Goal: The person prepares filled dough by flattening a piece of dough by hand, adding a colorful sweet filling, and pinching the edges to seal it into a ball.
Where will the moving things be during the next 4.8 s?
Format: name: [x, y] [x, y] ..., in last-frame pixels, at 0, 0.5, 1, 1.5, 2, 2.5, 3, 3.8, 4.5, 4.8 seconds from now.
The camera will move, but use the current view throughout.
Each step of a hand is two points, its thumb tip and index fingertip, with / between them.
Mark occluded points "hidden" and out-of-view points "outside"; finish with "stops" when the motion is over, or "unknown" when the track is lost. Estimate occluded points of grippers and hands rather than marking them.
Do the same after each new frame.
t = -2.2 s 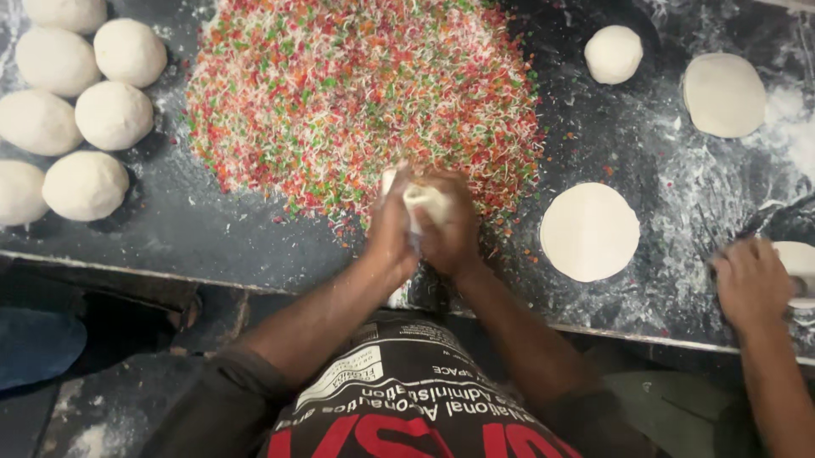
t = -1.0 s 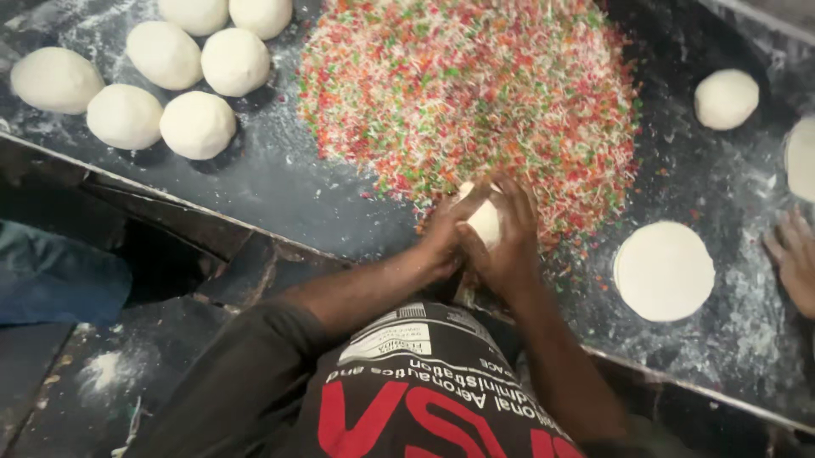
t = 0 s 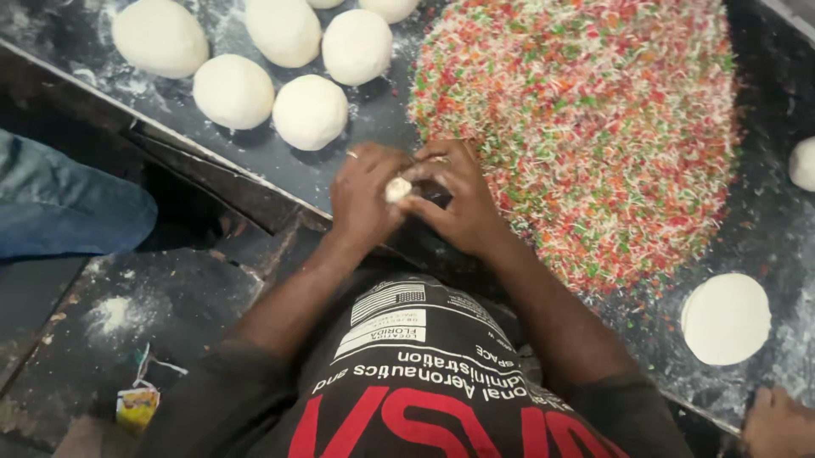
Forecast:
white dough piece: [400, 192] [455, 194] [511, 196] [807, 222] stops
white dough piece: [726, 318] [726, 318] [726, 318] [726, 318] [805, 342] outside [343, 171] [496, 188] [609, 194] [636, 235]
left hand: [406, 190]/[406, 169] [383, 168]/[379, 151] [475, 225]/[493, 156] [517, 265]/[527, 255] [517, 247]/[519, 236] [540, 253]/[547, 243] [347, 159]/[370, 131] [458, 160]/[490, 156] [528, 137]/[579, 146] [575, 191]/[588, 190]
right hand: [410, 193]/[415, 175] [388, 228]/[365, 202] [568, 229]/[530, 188] [736, 275]/[805, 247] [736, 331]/[752, 337] [711, 283]/[756, 267] [509, 233]/[576, 172] [545, 178]/[561, 142] [563, 229]/[618, 198] [599, 203]/[598, 206]

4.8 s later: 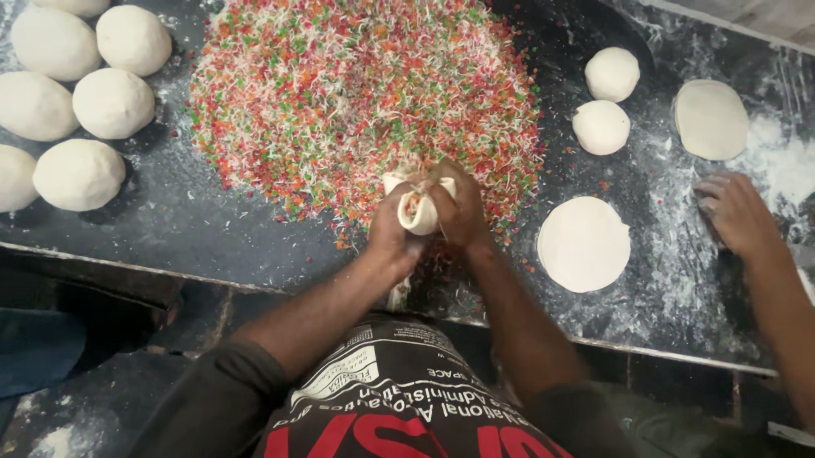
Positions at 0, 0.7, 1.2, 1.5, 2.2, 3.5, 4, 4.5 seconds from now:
white dough piece: [419, 206] [423, 233] [416, 224] [399, 240] [295, 259] [279, 220] [581, 187] [720, 136]
left hand: [412, 178]/[425, 172] [406, 180]/[431, 195] [424, 187]/[442, 187] [445, 205]/[465, 193] [341, 204]/[378, 206] [278, 208]/[263, 205] [400, 229]/[403, 188] [362, 243]/[366, 242]
right hand: [428, 182]/[435, 183] [417, 213]/[411, 203] [443, 194]/[434, 186] [452, 222]/[442, 188] [367, 232]/[362, 196] [293, 237]/[272, 222] [548, 206]/[508, 179] [660, 147]/[685, 138]

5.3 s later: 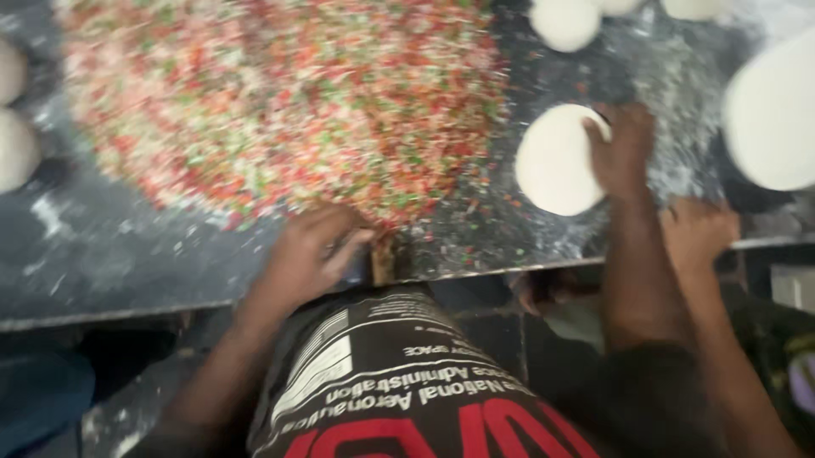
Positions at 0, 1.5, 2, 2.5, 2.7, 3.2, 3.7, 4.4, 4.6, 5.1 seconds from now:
white dough piece: [563, 159] [114, 271] [228, 205] [269, 177] [255, 149] [331, 172] [318, 177] [347, 201] [340, 184] [367, 198]
left hand: [363, 236]/[359, 229] [9, 279]/[75, 221] [134, 183]/[206, 153] [211, 136]/[259, 116] [195, 104]/[248, 77] [300, 133]/[333, 125] [299, 141]/[320, 135] [341, 160]/[361, 150] [333, 144]/[366, 140] [355, 158]/[377, 146]
right hand: [585, 125]/[596, 113] [307, 77]/[309, 10] [317, 119]/[292, 54] [248, 138]/[242, 87] [278, 136]/[252, 95] [331, 139]/[338, 126] [332, 187]/[329, 149] [353, 173]/[328, 158] [339, 170]/[330, 140] [360, 175]/[341, 130]

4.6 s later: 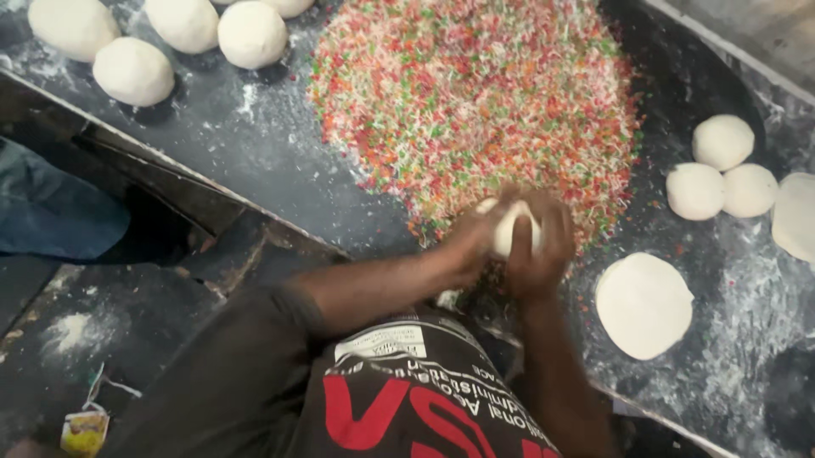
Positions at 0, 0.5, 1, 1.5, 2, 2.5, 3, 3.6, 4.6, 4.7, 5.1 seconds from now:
white dough piece: [513, 229] [534, 251] [461, 231] [361, 185] [356, 187] [421, 131] outside stops
white dough piece: [644, 305] [644, 305] [644, 305] [644, 305] [644, 305] [644, 305] [644, 305] [689, 322] [396, 181] [411, 189] [480, 215]
left hand: [514, 199]/[526, 210] [522, 217]/[533, 218] [460, 197]/[477, 199] [358, 173]/[352, 156] [351, 162]/[342, 150] [356, 178]/[344, 102] [366, 182]/[356, 158] [433, 175]/[421, 130] [354, 169]/[404, 165] [352, 170]/[403, 166] [392, 172]/[442, 181]
right hand: [524, 220]/[528, 196] [552, 232]/[547, 195] [475, 221]/[465, 196] [352, 175]/[358, 165] [372, 186]/[343, 161] [428, 122]/[427, 93] [412, 28]/outside [706, 339]/[731, 346] [473, 288]/[524, 237] [462, 257]/[515, 206] [545, 182]/[543, 134]

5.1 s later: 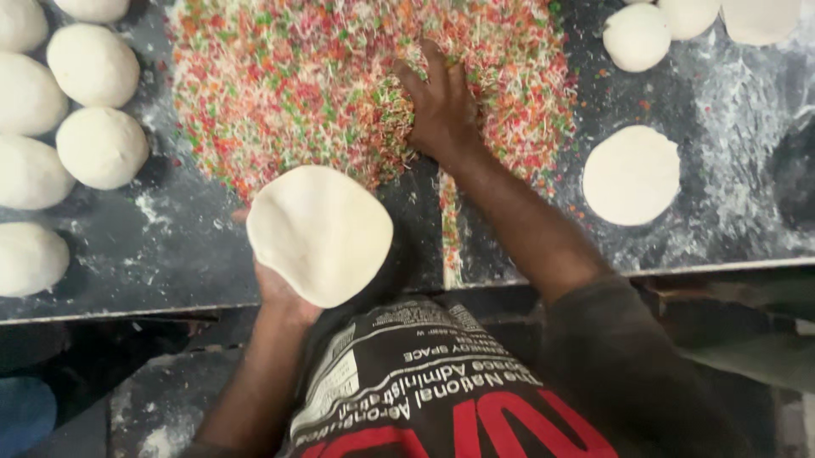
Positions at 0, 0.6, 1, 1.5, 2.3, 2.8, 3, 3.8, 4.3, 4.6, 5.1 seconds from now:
white dough piece: [320, 235] [401, 193] [369, 159] [405, 168] [446, 188] [451, 208] [404, 228] [259, 246] [246, 236] [245, 224] [187, 205]
left hand: [243, 218]/[308, 189] [347, 146]/[394, 130] [302, 129]/[363, 101] [373, 145]/[412, 141] [423, 145]/[453, 146] [443, 180]/[461, 165] [412, 169]/[437, 166] [266, 236]/[244, 220] [241, 219]/[226, 217] [235, 211]/[220, 217] [92, 244]/[120, 190]
right hand: [430, 114]/[396, 67] [392, 140]/[404, 94] [431, 156]/[441, 107] [416, 175]/[425, 134] [453, 177]/[454, 149] [466, 186]/[453, 149] [404, 227]/[393, 174] [256, 234]/[262, 219] [278, 236]/[242, 229] [291, 255]/[238, 237] [257, 187]/[245, 158]

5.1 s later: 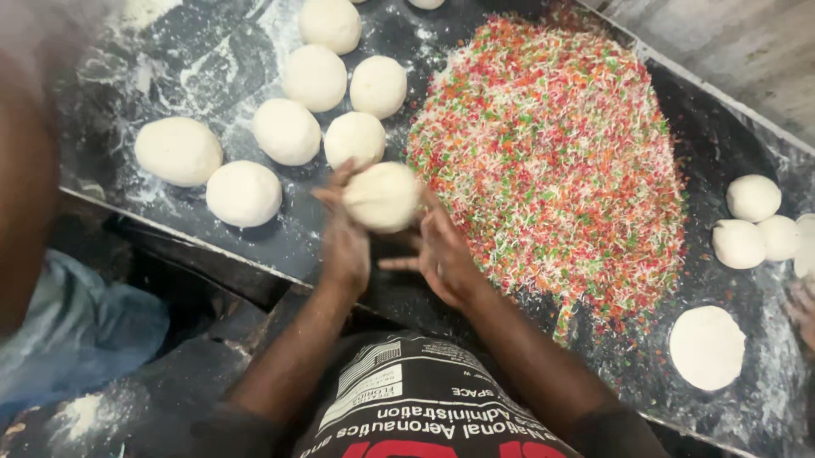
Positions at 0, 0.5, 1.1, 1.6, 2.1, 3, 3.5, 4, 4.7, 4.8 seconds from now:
white dough piece: [382, 197] [450, 5] [425, 29] stops
white dough piece: [707, 347] [707, 347] [723, 359] [656, 345] [598, 275] [481, 285] [533, 289] [584, 277] [579, 270] [594, 294]
left hand: [327, 191]/[349, 164] [412, 252]/[402, 234] [410, 239]/[400, 202] [495, 278]/[500, 268] [499, 252]/[520, 248] [436, 249]/[466, 245] [500, 233]/[534, 237] [521, 219]/[559, 223] [540, 230]/[553, 233] [549, 233]/[566, 243]
right hand: [435, 210]/[423, 187] [452, 51]/[470, 21] [699, 320]/[709, 317] [683, 364]/[705, 375] [604, 320]/[603, 306] [535, 241]/[545, 195] [531, 249]/[547, 220] [577, 309]/[607, 270] [583, 278]/[590, 256] [592, 288]/[596, 266]

